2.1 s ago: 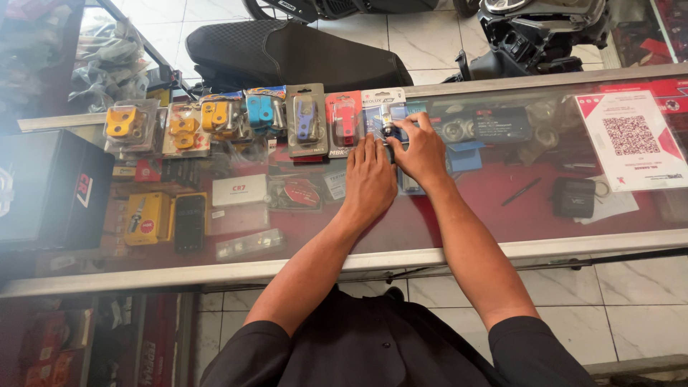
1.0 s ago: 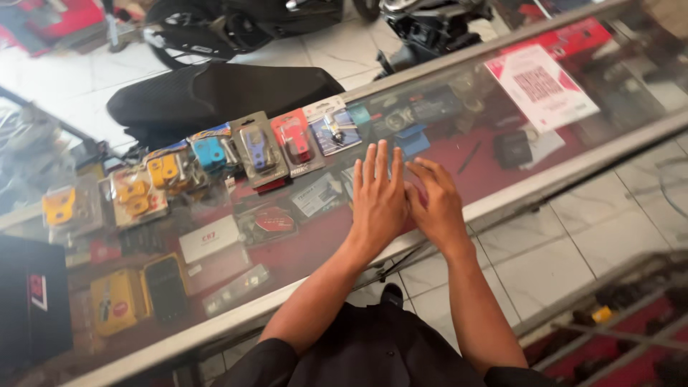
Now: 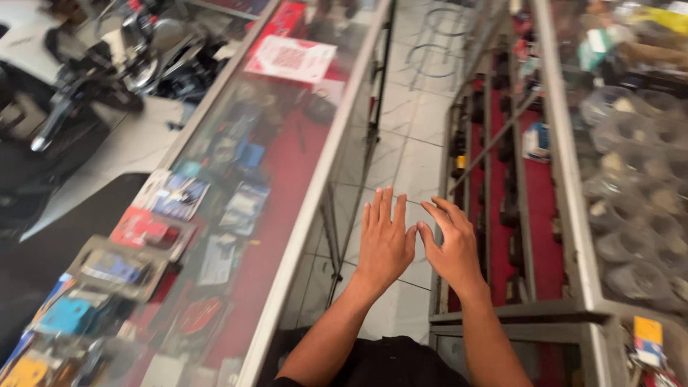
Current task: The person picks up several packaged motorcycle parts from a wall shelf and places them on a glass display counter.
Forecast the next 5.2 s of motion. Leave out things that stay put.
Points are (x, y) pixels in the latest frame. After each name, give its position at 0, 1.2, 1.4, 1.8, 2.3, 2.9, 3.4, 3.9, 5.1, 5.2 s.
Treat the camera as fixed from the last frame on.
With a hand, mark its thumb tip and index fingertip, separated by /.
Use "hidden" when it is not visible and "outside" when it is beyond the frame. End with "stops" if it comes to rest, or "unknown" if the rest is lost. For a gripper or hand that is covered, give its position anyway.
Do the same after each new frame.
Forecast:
left hand: (413, 227)/(401, 195) outside outside outside outside outside outside outside outside outside
right hand: (420, 224)/(423, 202) outside outside outside outside outside outside outside outside outside

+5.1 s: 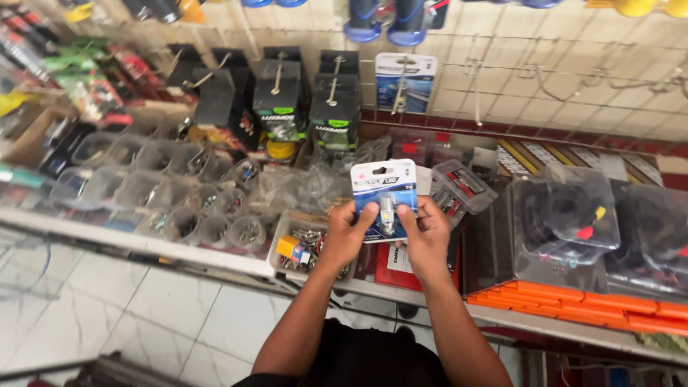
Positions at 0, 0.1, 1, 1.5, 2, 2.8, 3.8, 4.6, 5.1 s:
blue and white Neolux LED bulb pack: (385, 201) (387, 206) (295, 296) outside outside outside outside outside outside
left hand: (375, 206)/(380, 212) (377, 212)/(383, 217) (274, 318)/(286, 311) outside outside outside outside outside outside
right hand: (400, 207)/(398, 205) (402, 211)/(400, 209) (295, 312)/(296, 308) outside outside outside outside outside outside

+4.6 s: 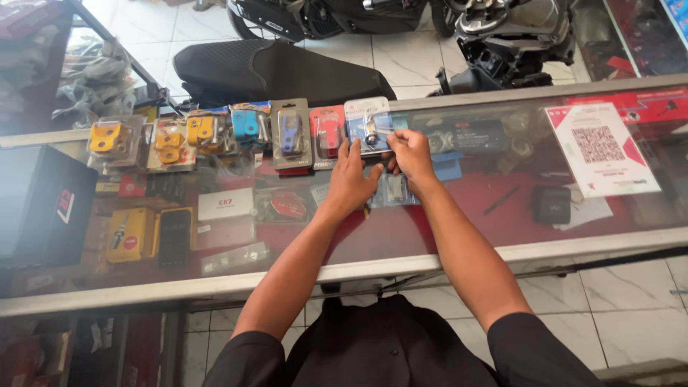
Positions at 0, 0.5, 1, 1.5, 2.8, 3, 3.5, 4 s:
blue and white Neolux LED bulb pack: (369, 126) (371, 127) (370, 130) (449, 124) (449, 124) (449, 124) hidden hidden
left hand: (381, 168)/(355, 139) (378, 169)/(353, 138) (375, 171)/(351, 138) (400, 171)/(384, 134) outside outside outside outside
right hand: (390, 136)/(384, 139) (392, 134)/(387, 135) (398, 137)/(396, 136) (454, 130)/(455, 126) outside outside outside outside

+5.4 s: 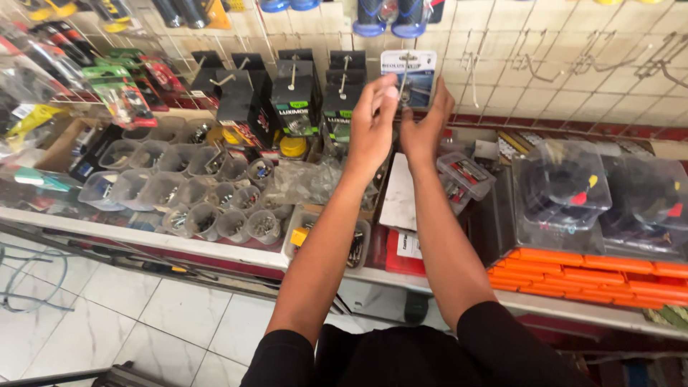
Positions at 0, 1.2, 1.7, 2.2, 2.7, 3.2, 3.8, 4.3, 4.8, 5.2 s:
blue and white Neolux LED bulb pack: (407, 80) (414, 115) (413, 138) (383, 188) (340, 233) (247, 311) outside outside outside outside
left hand: (393, 93)/(394, 78) (409, 94)/(389, 68) (412, 100)/(411, 96) (381, 162)/(377, 162) (334, 207)/(329, 206) (235, 285)/(241, 282) outside outside outside outside
right hand: (408, 111)/(442, 79) (428, 134)/(431, 131) (430, 152)/(433, 145) (405, 191)/(405, 187) (367, 231)/(365, 224) (286, 295)/(283, 286) outside outside outside outside

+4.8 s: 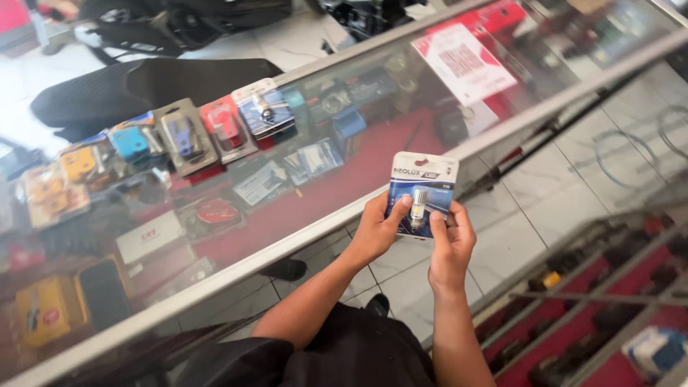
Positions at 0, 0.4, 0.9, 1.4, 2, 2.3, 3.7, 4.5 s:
blue and white Neolux LED bulb pack: (420, 196) (337, 173) (261, 149) (218, 111) (223, 128) (226, 120) (231, 127) (231, 127)
left hand: (408, 198)/(417, 201) (321, 174)/(329, 172) (239, 174)/(230, 165) (228, 146)/(181, 124) (229, 151)/(189, 130) (226, 147)/(193, 128) (214, 134)/(203, 131) (217, 134)/(208, 132)
right hand: (437, 214)/(436, 204) (358, 191)/(353, 185) (281, 162)/(277, 158) (239, 120)/(237, 109) (241, 132)/(238, 121) (244, 127)/(242, 116) (249, 117)/(249, 121) (242, 115)/(244, 123)

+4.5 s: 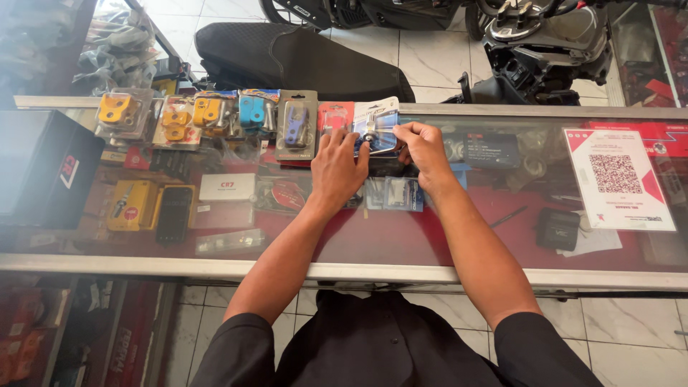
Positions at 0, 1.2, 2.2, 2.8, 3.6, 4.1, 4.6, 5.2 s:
blue and white Neolux LED bulb pack: (375, 127) (371, 122) (419, 112) (419, 112) hidden hidden hidden hidden
left hand: (366, 144)/(356, 136) (371, 144)/(360, 127) (434, 227)/(445, 192) (559, 326)/(598, 304) outside outside outside outside
right hand: (396, 129)/(394, 137) (399, 131)/(400, 135) (441, 230)/(454, 199) (567, 333)/(611, 320) outside outside outside outside

